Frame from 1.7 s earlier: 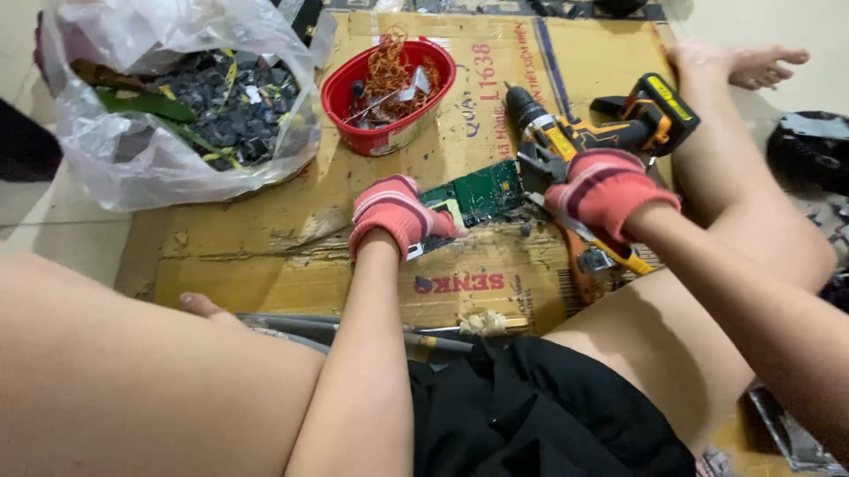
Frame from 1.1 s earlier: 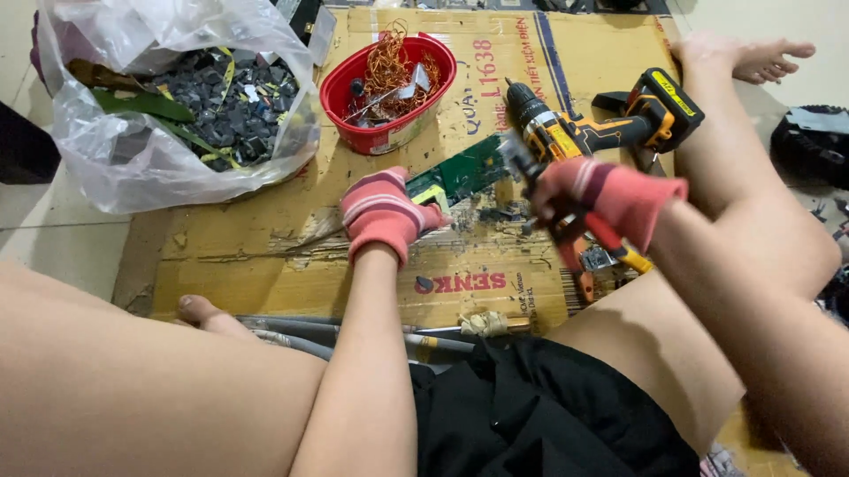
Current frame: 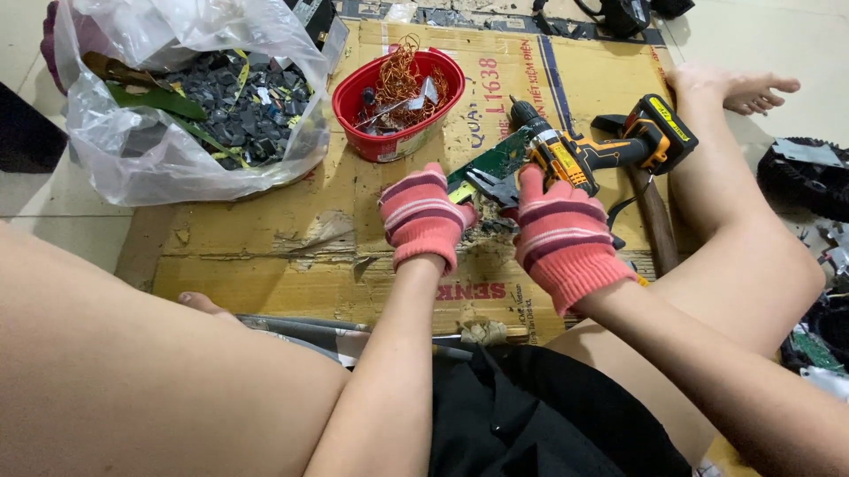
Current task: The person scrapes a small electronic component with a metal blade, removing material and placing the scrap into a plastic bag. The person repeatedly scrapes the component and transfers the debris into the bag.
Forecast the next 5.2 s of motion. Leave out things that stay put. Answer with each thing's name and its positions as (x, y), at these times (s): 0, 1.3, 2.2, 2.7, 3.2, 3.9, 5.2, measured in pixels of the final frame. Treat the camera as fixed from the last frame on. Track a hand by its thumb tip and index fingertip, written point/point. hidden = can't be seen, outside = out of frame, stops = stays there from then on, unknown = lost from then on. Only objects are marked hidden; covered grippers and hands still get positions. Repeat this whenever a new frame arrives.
green circuit board: (471, 179) (476, 224) (476, 224) (476, 224) (502, 216) (475, 214) (463, 215)
red and black pliers: (528, 209) (546, 240) (515, 268) (540, 272) (572, 239) (543, 235) (544, 228)
left hand: (483, 218)/(455, 189) (500, 129)/(496, 141) (385, 116)/(382, 105) (455, 156)/(442, 148) (479, 237)/(457, 212) (420, 245)/(403, 224) (388, 281)/(367, 260)
right hand: (519, 236)/(536, 194) (545, 270)/(504, 241) (514, 307)/(462, 265) (523, 286)/(503, 266) (547, 256)/(546, 253) (525, 247)/(546, 229) (558, 228)/(542, 224)

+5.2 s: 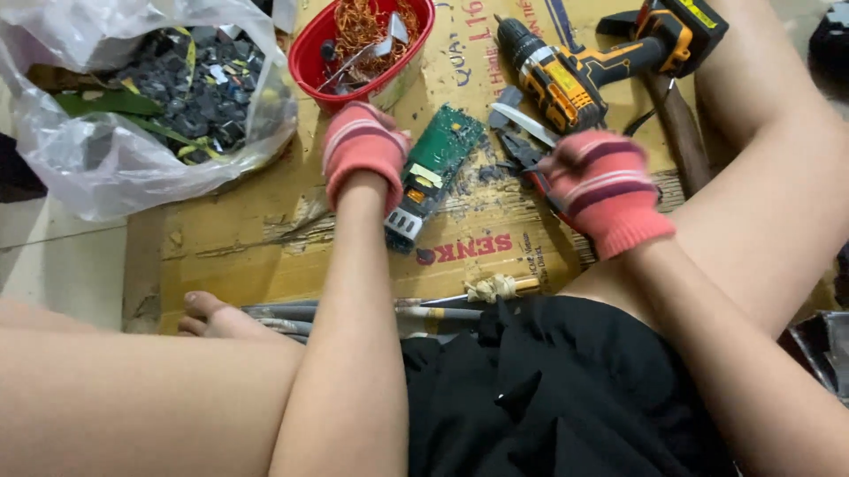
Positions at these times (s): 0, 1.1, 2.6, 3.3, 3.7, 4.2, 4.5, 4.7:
screwdriver with cloth-wrapped handle: (488, 289) (544, 210) (526, 219) (529, 221) (527, 226) (539, 207) (524, 249) (523, 252)
left hand: (403, 254)/(380, 235) (441, 176)/(432, 165) (356, 118)/(325, 121) (243, 92)/(217, 71) (356, 94)/(328, 78) (419, 152)/(389, 132) (467, 157)/(443, 142) (482, 149)/(457, 139)
right hand: (568, 172)/(548, 170) (540, 223)/(544, 198) (520, 229)/(530, 200) (521, 231)/(527, 206) (517, 235)/(524, 210) (530, 217)/(538, 196) (527, 216)/(527, 204) (542, 185)/(542, 174)

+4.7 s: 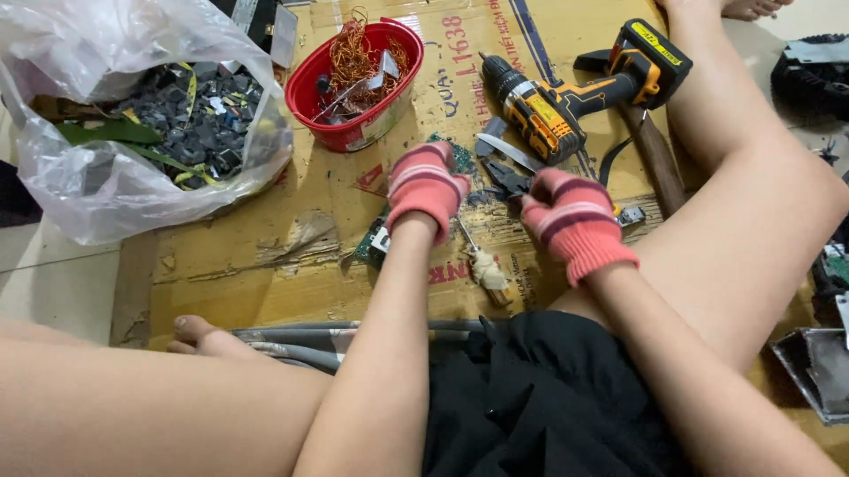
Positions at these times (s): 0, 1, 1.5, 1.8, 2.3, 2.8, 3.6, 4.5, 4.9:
yellow-handled knife: (535, 167) (535, 167) (535, 167) (535, 167) (535, 167) (535, 167) (570, 161) (475, 194) (479, 196)
small gray electronic component: (490, 135) (480, 136) (487, 164) (470, 187) (475, 201) (462, 200) (458, 194) (447, 181) (448, 183)
left hand: (469, 170)/(446, 161) (458, 102)/(435, 133) (460, 129)/(446, 170) (428, 131)/(433, 179) (435, 137)/(435, 180) (449, 175)/(442, 186) (421, 175)/(421, 190) (426, 171)/(403, 169) (427, 166)/(409, 167)
right hand: (527, 204)/(527, 193) (471, 143)/(479, 125) (485, 172)/(485, 144) (471, 195)/(467, 165) (469, 205)/(475, 185) (505, 195)/(496, 178) (542, 179)/(557, 168) (464, 204)/(454, 168) (464, 205)/(458, 170)

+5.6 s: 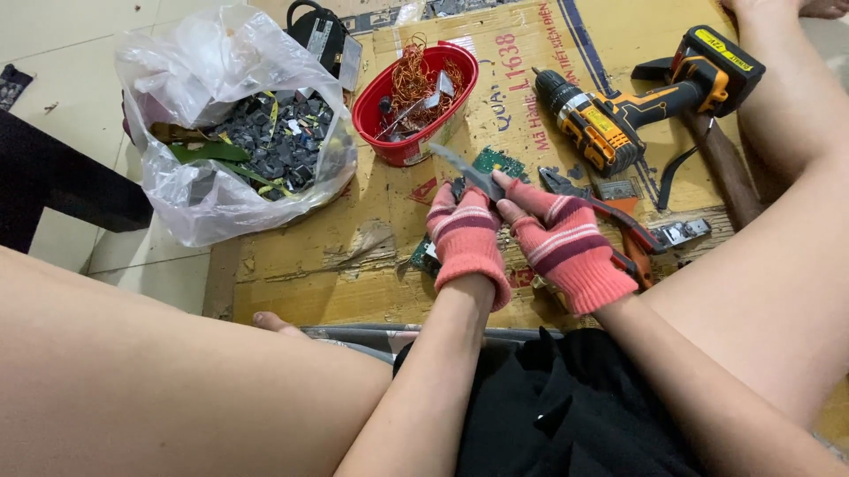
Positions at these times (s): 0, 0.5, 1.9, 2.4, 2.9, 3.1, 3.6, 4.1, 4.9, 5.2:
yellow-handled knife: (494, 189) (484, 196) (437, 176) (485, 172) (472, 137) (336, 92) (424, 112) (516, 189) (496, 180) (498, 180)
small gray electronic component: (475, 188) (466, 196) (425, 187) (441, 179) (424, 204) (433, 196) (415, 193) (434, 203) (457, 195) (454, 191)
left hand: (472, 184)/(446, 178) (469, 189)/(442, 184) (434, 192)/(431, 178) (432, 188)/(428, 174) (417, 211)/(408, 209) (433, 204)/(430, 201) (414, 195)/(402, 186) (412, 189)/(416, 194) (458, 163)/(462, 163) (443, 168)/(448, 167)
right hand: (496, 201)/(491, 178) (490, 211)/(490, 191) (449, 193)/(459, 207) (491, 146)/(497, 158) (458, 113)/(460, 120) (328, 84)/(337, 92) (449, 121)/(434, 107) (496, 207)/(487, 192) (491, 190)/(482, 180) (491, 186)/(486, 173)

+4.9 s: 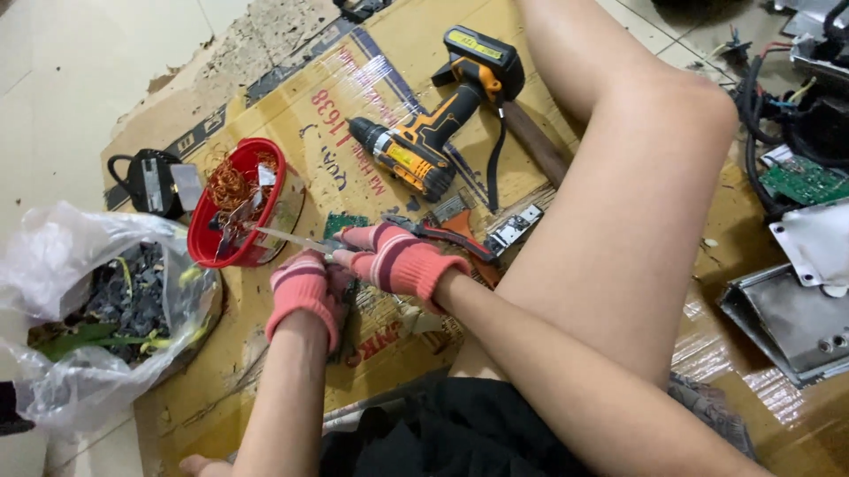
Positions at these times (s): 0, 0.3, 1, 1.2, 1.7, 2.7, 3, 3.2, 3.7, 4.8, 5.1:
yellow-handled knife: (326, 249) (330, 247) (322, 266) (322, 267) (325, 268) (321, 268) (317, 269) (316, 266) (321, 243) (338, 249) (355, 246)
small gray electronic component: (326, 260) (326, 255) (321, 277) hidden hidden hidden hidden hidden (313, 265) (283, 258) (205, 285)
left hand: (312, 232)/(318, 228) (303, 241)/(310, 236) (301, 256)/(309, 252) (303, 259)/(311, 255) (296, 272)/(305, 268) (290, 271)/(306, 266) (275, 262)/(294, 260) (271, 258)/(294, 258) (267, 249)/(297, 254) (315, 243)/(294, 235) (208, 235)/(193, 255)
right hand: (333, 256)/(340, 238) (333, 251)/(342, 228) (327, 271)/(324, 260) (325, 272)/(326, 260) (329, 272)/(330, 261) (324, 276)/(323, 256) (322, 275)/(319, 260) (325, 274)/(320, 254) (326, 250)/(333, 234) (349, 243)/(344, 256) (344, 224)/(332, 255)

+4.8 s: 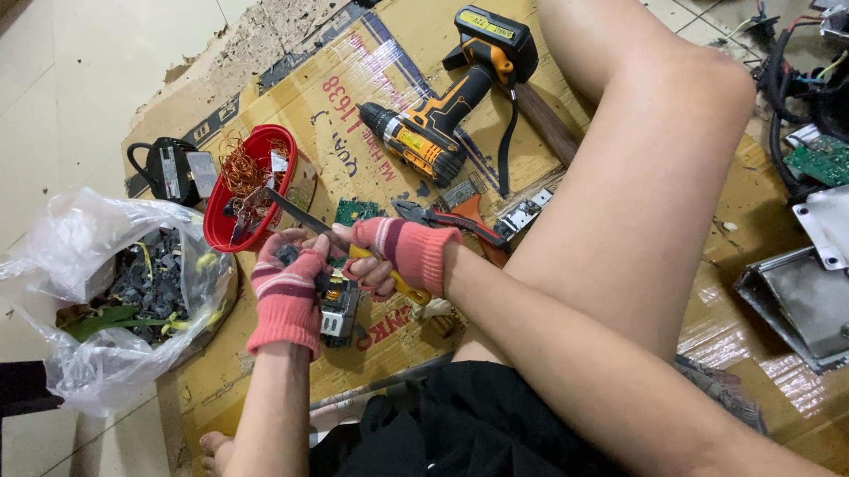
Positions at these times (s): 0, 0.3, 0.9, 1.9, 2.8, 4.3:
yellow-handled knife: (345, 245) (362, 242) (362, 240) (398, 253) (389, 249) (391, 249)
small gray electronic component: (292, 254) (220, 281) hidden (364, 292) (412, 251) (408, 237)
left hand: (323, 239)/(302, 232) (221, 233)/(208, 252) (141, 284)/(138, 300) (342, 281)/(357, 279) (408, 262)/(428, 264) (404, 248)/(420, 254)
right hand: (356, 239)/(351, 252) (350, 221)/(340, 251) (355, 222)/(341, 255) (383, 233)/(386, 257) (391, 257)/(388, 241) (394, 265)/(397, 244)

